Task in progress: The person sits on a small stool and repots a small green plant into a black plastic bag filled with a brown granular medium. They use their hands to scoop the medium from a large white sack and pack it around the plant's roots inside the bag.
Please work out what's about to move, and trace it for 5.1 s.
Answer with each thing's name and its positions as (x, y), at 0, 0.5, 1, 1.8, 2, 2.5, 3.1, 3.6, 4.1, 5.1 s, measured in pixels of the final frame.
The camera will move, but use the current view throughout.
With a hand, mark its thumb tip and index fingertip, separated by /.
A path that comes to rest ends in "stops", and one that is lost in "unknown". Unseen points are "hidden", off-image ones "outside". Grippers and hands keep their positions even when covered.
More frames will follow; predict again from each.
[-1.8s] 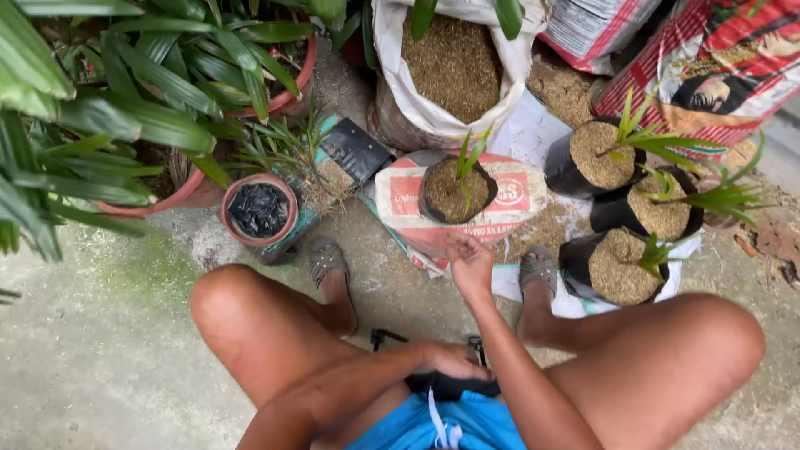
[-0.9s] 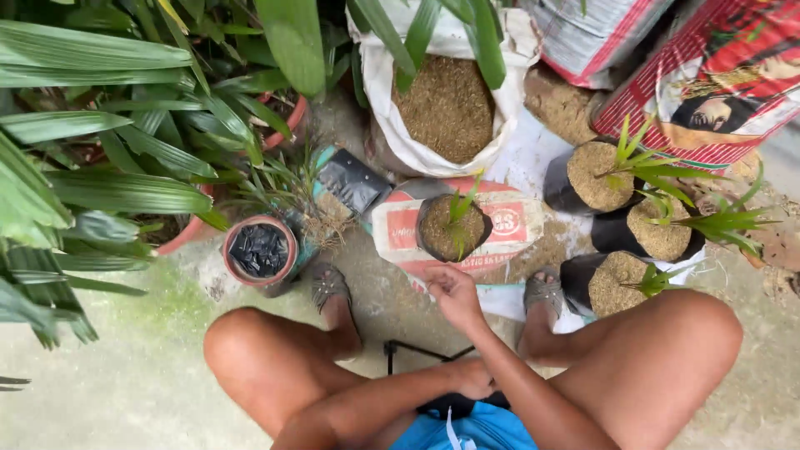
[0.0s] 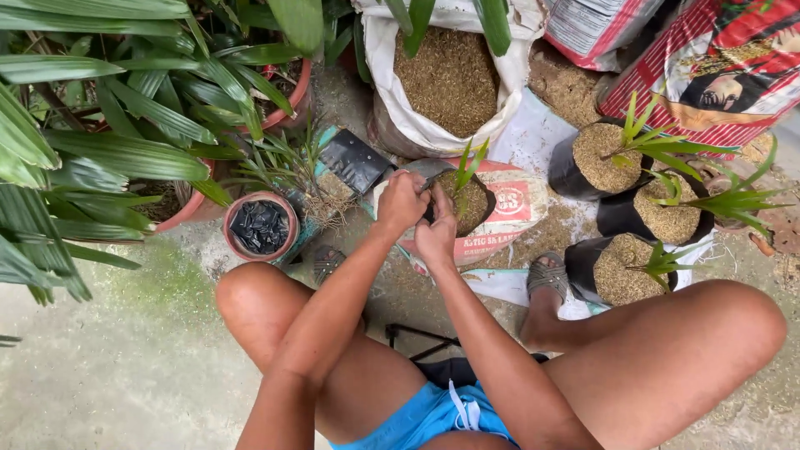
left hand: (426, 195)/(423, 185) (424, 199)/(423, 194) (423, 190)/(425, 193) (428, 185)/(430, 184) (430, 185)/(431, 184) (424, 213)/(417, 210) (425, 214)/(423, 212) (415, 223)/(414, 216) (429, 249)/(439, 239) (464, 251)/(475, 232)
right hand: (423, 224)/(437, 185) (416, 234)/(431, 197) (414, 224)/(434, 186) (416, 217)/(439, 181) (417, 215)/(441, 180) (417, 255)/(424, 221) (434, 241)/(427, 206) (459, 265)/(440, 233) (475, 252)/(447, 234) (489, 223)/(499, 215)

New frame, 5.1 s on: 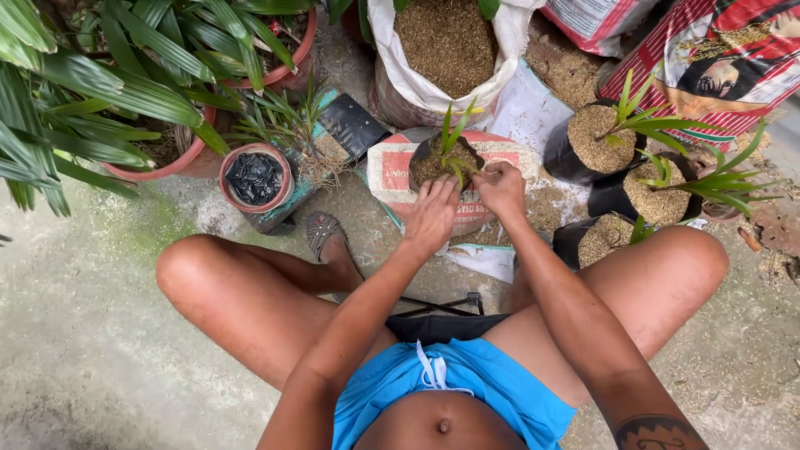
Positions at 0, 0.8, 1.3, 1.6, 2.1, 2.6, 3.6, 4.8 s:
left hand: (446, 205)/(458, 188) (455, 205)/(469, 175) (467, 194)/(473, 171) (471, 189)/(474, 169) (472, 183)/(467, 160) (453, 224)/(469, 192) (411, 173)/(427, 141) (410, 173)/(425, 149)
right hand: (471, 179)/(483, 174) (478, 182)/(479, 180) (480, 170)/(477, 171) (481, 170)/(479, 171) (480, 170)/(477, 170) (483, 162)/(471, 151) (472, 174)/(444, 161) (453, 172)/(430, 169)

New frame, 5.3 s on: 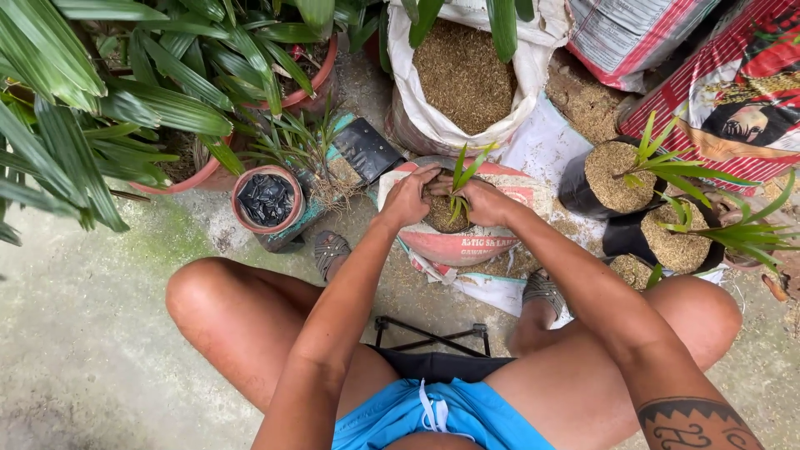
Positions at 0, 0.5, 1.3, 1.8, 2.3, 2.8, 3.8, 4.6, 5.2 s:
black plastic bag with green seedling: (448, 202) (448, 201) (458, 198) (463, 194) (463, 189) (458, 192) (459, 188) (455, 191) (453, 191)
left hand: (426, 202)/(443, 174) (426, 204)/(446, 176) (421, 199)/(420, 183) (422, 187)/(424, 187) (424, 186)/(425, 186) (429, 205)/(423, 215) (440, 217)/(443, 225) (457, 218)/(464, 231) (472, 219)/(480, 225)
right hand: (463, 209)/(446, 206) (474, 207)/(444, 187) (459, 252)/(461, 211) (428, 212)/(436, 177) (434, 221)/(432, 187) (437, 235)/(432, 216) (460, 238)/(457, 226) (476, 232)/(468, 228) (480, 223)/(479, 223)

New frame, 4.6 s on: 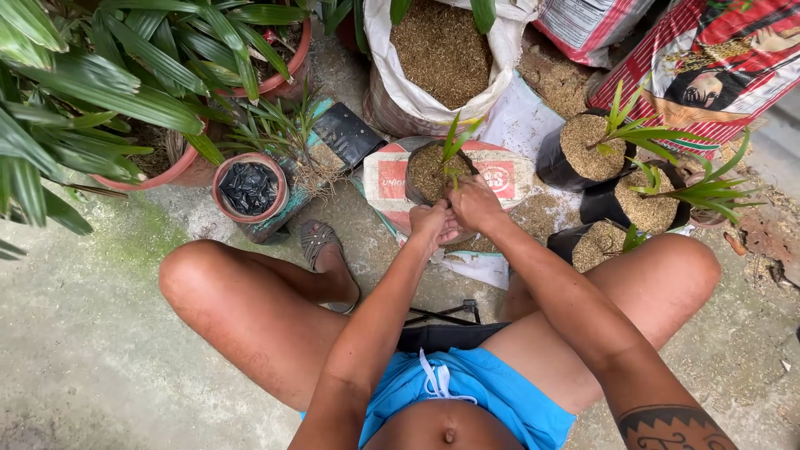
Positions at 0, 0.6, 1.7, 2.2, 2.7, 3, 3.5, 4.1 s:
left hand: (443, 200)/(450, 212) (457, 199)/(465, 205) (472, 204)/(471, 186) (466, 221)/(463, 192) (419, 205)/(432, 184) (423, 200)/(433, 185) (428, 195)/(434, 187) (419, 189)/(434, 174)
right hand: (462, 211)/(454, 208) (465, 201)/(464, 201) (481, 187)/(476, 184) (480, 176)/(479, 168) (450, 185)/(447, 172) (444, 184)/(446, 183) (448, 187)/(448, 179) (443, 199)/(448, 194)

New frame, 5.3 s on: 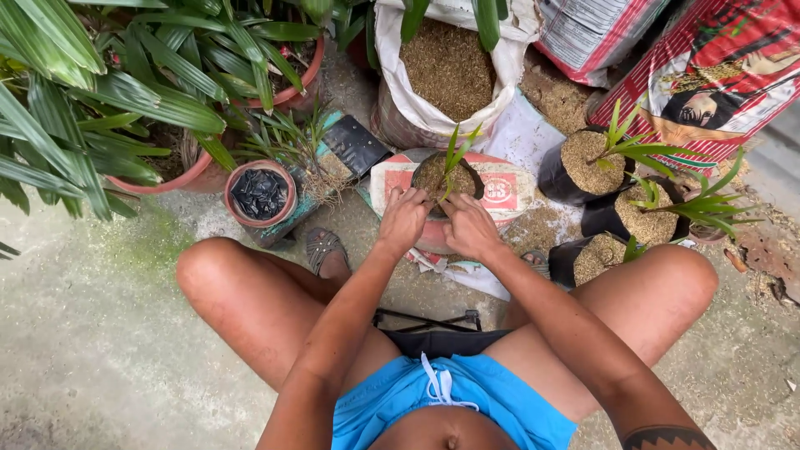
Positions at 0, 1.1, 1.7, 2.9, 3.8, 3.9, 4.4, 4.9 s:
left hand: (424, 211)/(427, 210) (410, 205)/(418, 211) (409, 204)/(416, 204) (428, 219)/(433, 219) (430, 225)/(438, 222) (430, 222)/(438, 221) (418, 215)/(424, 215) (413, 202)/(418, 205)
right hand: (449, 227)/(443, 205) (439, 213)/(423, 190) (428, 222)/(412, 202) (446, 231)/(438, 218) (463, 221)/(454, 211) (458, 222)/(452, 214) (441, 230)/(439, 221) (435, 225)/(420, 196)

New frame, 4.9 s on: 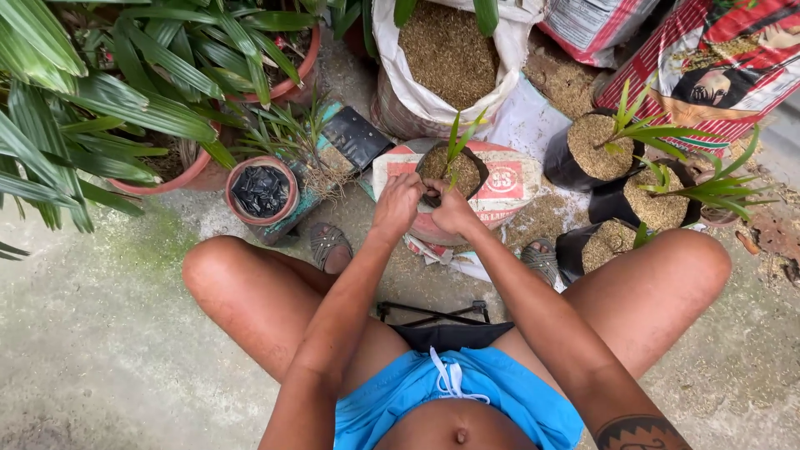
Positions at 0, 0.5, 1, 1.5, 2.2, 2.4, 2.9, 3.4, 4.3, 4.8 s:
left hand: (417, 193)/(422, 196) (422, 177)/(412, 169) (411, 168)/(413, 167) (410, 165)/(413, 165) (429, 173)/(435, 162) (428, 172)/(433, 165) (424, 186)/(433, 174) (432, 203)/(435, 183) (427, 199)/(433, 185) (427, 202)/(432, 191)
right hand: (440, 216)/(424, 187) (428, 201)/(426, 165) (423, 201)/(424, 162) (426, 208)/(425, 169) (446, 180)/(448, 166) (447, 183)/(447, 168) (442, 195)/(450, 183) (441, 202)/(444, 184) (451, 201)/(457, 191) (446, 209)/(446, 189)

